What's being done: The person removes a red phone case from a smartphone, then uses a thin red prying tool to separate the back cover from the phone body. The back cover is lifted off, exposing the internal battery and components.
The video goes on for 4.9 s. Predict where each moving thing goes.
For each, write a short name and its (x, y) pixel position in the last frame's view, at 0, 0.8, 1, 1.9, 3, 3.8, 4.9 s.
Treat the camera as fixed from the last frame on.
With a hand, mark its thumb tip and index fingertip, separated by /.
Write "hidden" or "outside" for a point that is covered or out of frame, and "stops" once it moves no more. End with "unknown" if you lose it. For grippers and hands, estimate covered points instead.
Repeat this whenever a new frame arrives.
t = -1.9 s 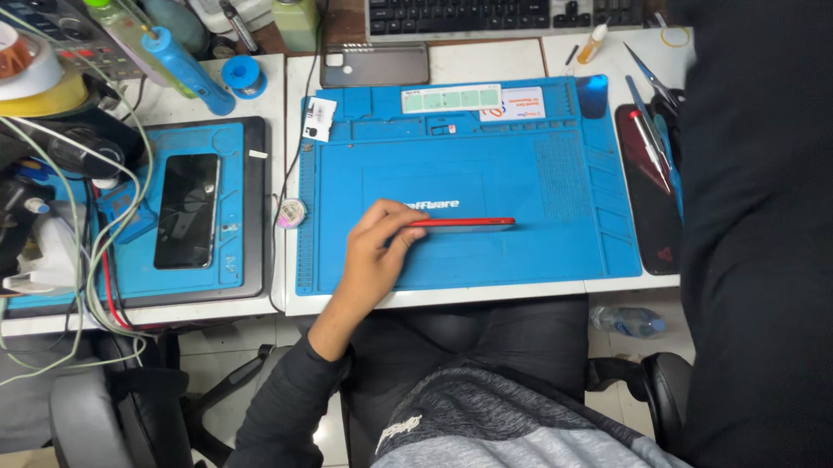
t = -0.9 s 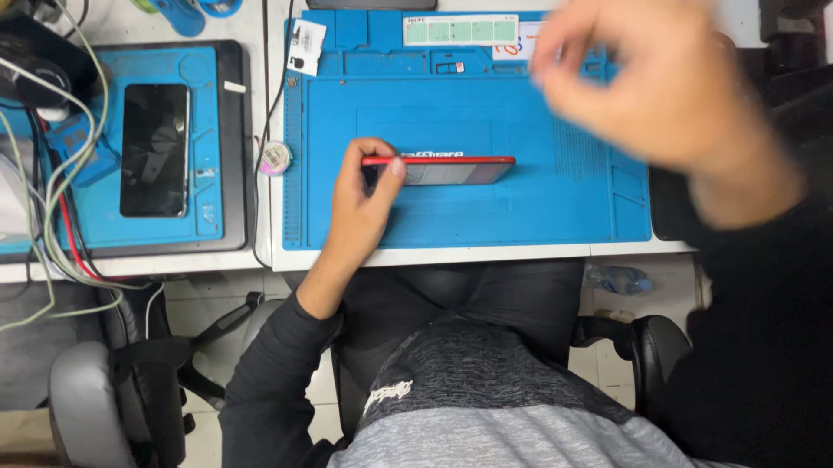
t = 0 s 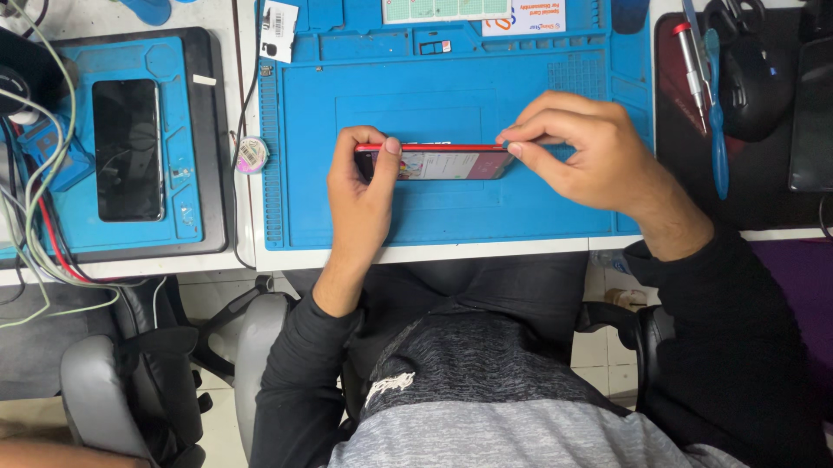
smartphone body: (437, 165) (437, 167) (439, 167) (419, 174) (435, 159) (450, 174) (459, 170)
red phone back cover: (437, 147) (438, 147) (440, 148) (414, 150) (412, 127) (450, 139) (459, 132)
left hand: (396, 142)/(387, 147) (399, 142)/(388, 148) (400, 142)/(389, 150) (401, 143)/(394, 151) (473, 162)/(384, 121) (497, 182)/(412, 118) (500, 170)/(421, 122)
right hand: (512, 146)/(510, 141) (493, 162)/(497, 162) (479, 166)/(485, 164) (425, 163)/(422, 159) (456, 133)/(465, 131) (520, 147)/(529, 136) (506, 139)/(519, 149)

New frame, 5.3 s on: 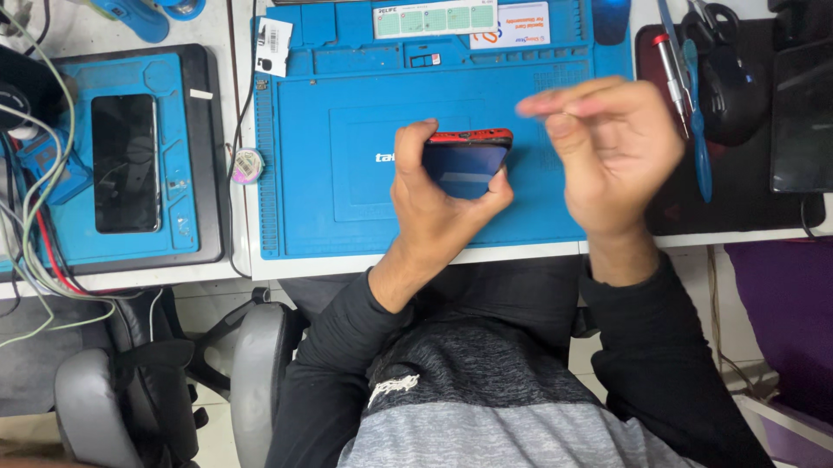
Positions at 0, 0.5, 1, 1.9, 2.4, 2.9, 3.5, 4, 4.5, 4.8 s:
smartphone body: (466, 168) (474, 170) (475, 162) (491, 169) (452, 178) (438, 177) (436, 177) (438, 177) (437, 180) (431, 175)
red phone back cover: (469, 137) (469, 141) (473, 139) (500, 130) (452, 161) (438, 155) (436, 155) (435, 155) (437, 154) (425, 147)
left hand: (502, 170)/(430, 119) (510, 172)/(447, 124) (513, 171)/(452, 122) (516, 194)/(470, 130) (462, 189)/(498, 136) (448, 179)/(484, 129) (453, 178)/(482, 133) (458, 179)/(486, 136) (462, 179)/(490, 138) (455, 175)/(477, 136)
right hand: (550, 118)/(568, 109) (500, 130)/(505, 128) (502, 135)/(510, 131) (535, 138)/(548, 134) (554, 139)/(563, 135) (527, 144)/(538, 144) (521, 147)/(527, 141) (514, 150)/(520, 149) (506, 153)/(515, 151) (496, 143)/(505, 150)

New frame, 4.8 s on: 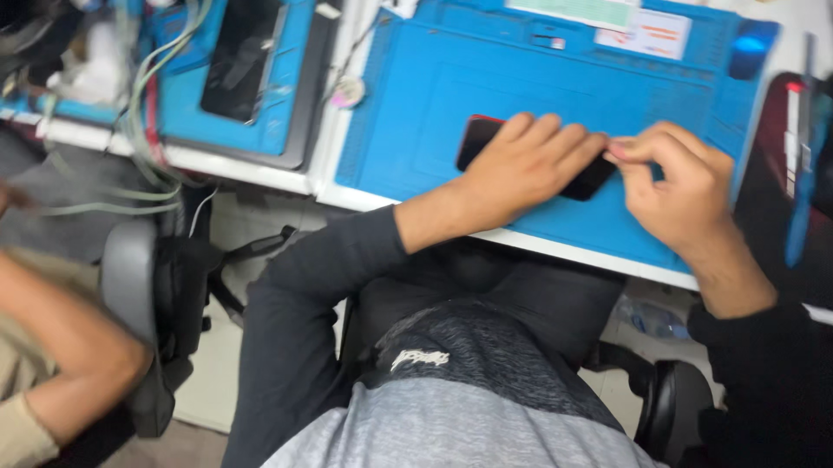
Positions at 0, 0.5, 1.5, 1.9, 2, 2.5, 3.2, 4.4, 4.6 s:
smartphone body: (536, 160) (533, 153) (557, 197) (540, 195) (531, 195) (590, 154) (543, 134) (553, 151) (551, 148)
red phone back cover: (540, 131) (546, 129) hidden hidden hidden (588, 117) (557, 109) (569, 128) (568, 125)
left hand: (561, 167)/(600, 133) (548, 163)/(598, 127) (518, 186)/(586, 143) (490, 181)/(543, 142) (488, 178)/(539, 139) (544, 176)/(612, 119) (525, 164)/(542, 83) (534, 173)/(555, 107) (534, 174)/(556, 108)
right hand: (614, 146)/(622, 155) (602, 145)/(617, 143) (603, 190)/(620, 193) (604, 201)/(624, 205) (600, 202)/(619, 206) (632, 139)/(643, 136) (615, 124)/(622, 122) (615, 145)/(625, 143) (609, 145)/(619, 143)

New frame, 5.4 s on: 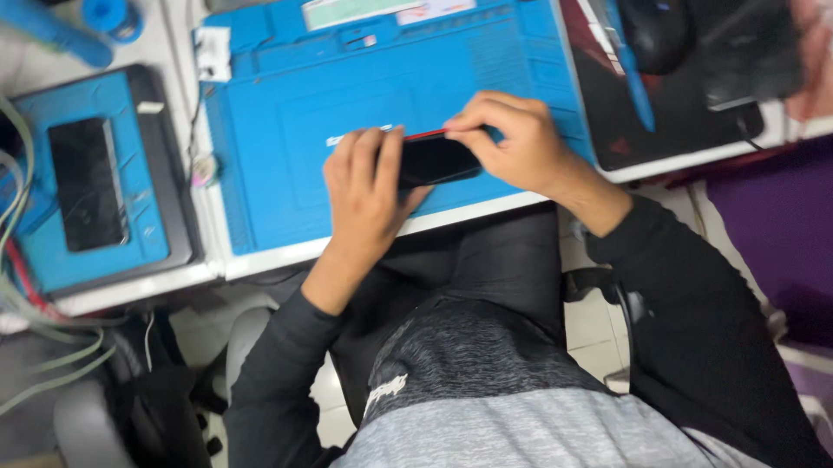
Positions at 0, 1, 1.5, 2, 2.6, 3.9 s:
smartphone body: (416, 162) (430, 172) (420, 174) (389, 188) (408, 160) (391, 151)
red phone back cover: (416, 137) (427, 160) (412, 166) (384, 177) (388, 145) (387, 134)
left hand: (428, 187)/(398, 129) (386, 193)/(371, 168) (391, 197)/(375, 171) (395, 199)/(379, 171) (392, 175)/(376, 140) (429, 158)/(352, 114)
right hand: (453, 132)/(458, 128) (447, 123)/(448, 119) (422, 162)/(419, 152) (395, 184)/(398, 181) (406, 137)/(405, 125) (426, 129)/(438, 128)

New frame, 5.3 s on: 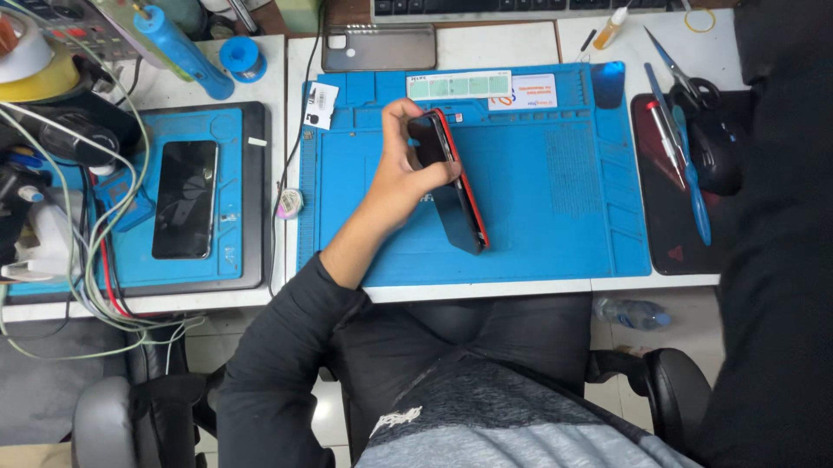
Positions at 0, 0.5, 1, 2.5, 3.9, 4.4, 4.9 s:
smartphone body: (446, 186) (460, 200) (462, 190) (446, 138) (439, 134) (462, 142) (441, 176)
red phone back cover: (463, 182) (481, 195) (483, 182) (525, 133) (546, 124) (529, 176) (526, 182)
left hand: (453, 169)/(419, 115) (466, 179)/(442, 126) (457, 167)/(438, 112) (457, 160)/(459, 129) (448, 165)/(467, 125) (465, 176)/(481, 136) (439, 173)/(426, 140)

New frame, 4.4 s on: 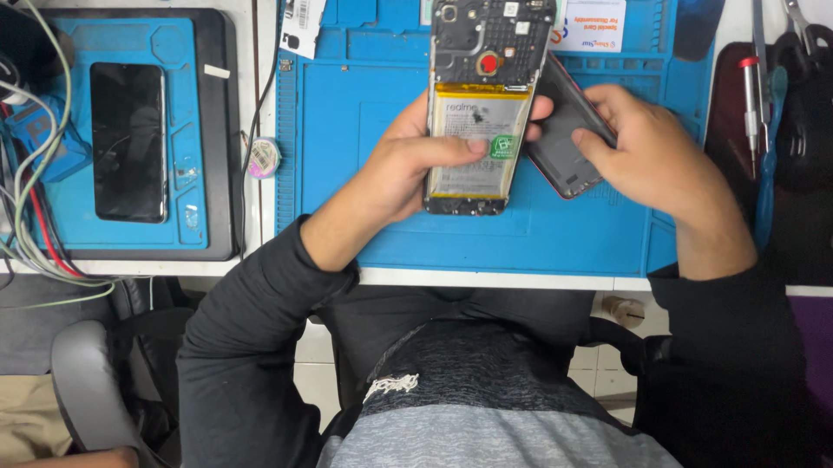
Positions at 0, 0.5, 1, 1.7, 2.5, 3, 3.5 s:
smartphone body: (482, 97) (445, 122) (457, 138) (456, 135) stops
red phone back cover: (562, 127) (558, 138) (559, 138) (487, 159) (509, 146) (474, 193) (482, 225)
blue toothbrush: (769, 162) (769, 162) (769, 162) (769, 162) (750, 128) (604, 165) (624, 162)
left hand: (480, 148)/(510, 83) (443, 118)/(428, 63) (455, 136)/(409, 79) (500, 185)/(529, 128) (488, 142)/(551, 99) (424, 152)/(505, 154) (440, 188)/(509, 198)
right hand: (574, 135)/(579, 101) (588, 170)/(607, 116) (589, 163)/(617, 126) (687, 183)/(701, 163) (750, 154)/(740, 142) (631, 175)/(618, 167) (647, 194)/(630, 178)

